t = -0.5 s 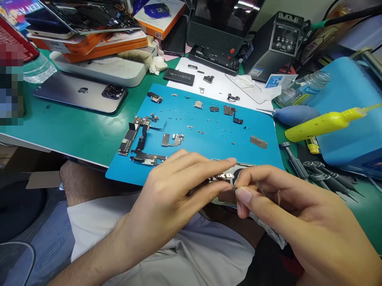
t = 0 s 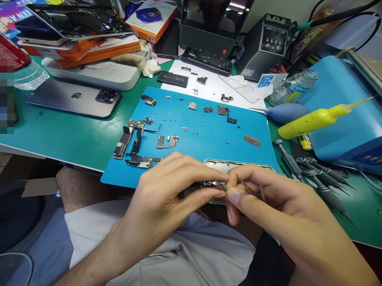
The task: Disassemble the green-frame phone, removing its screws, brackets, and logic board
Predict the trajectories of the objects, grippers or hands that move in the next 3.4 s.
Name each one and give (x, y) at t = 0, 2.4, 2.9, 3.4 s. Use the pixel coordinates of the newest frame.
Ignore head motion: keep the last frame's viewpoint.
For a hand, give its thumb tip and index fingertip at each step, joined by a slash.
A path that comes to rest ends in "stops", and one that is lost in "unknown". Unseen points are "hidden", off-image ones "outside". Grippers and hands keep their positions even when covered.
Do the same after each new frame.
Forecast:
small black and silver phone component: (215, 184) (223, 210) (220, 209) (217, 209)
metal tweezers: (255, 190) hidden hidden (260, 250)
left hand: (228, 191)/(232, 184) (227, 212)/(228, 206) (222, 206)/(229, 208) (217, 206)/(220, 209)

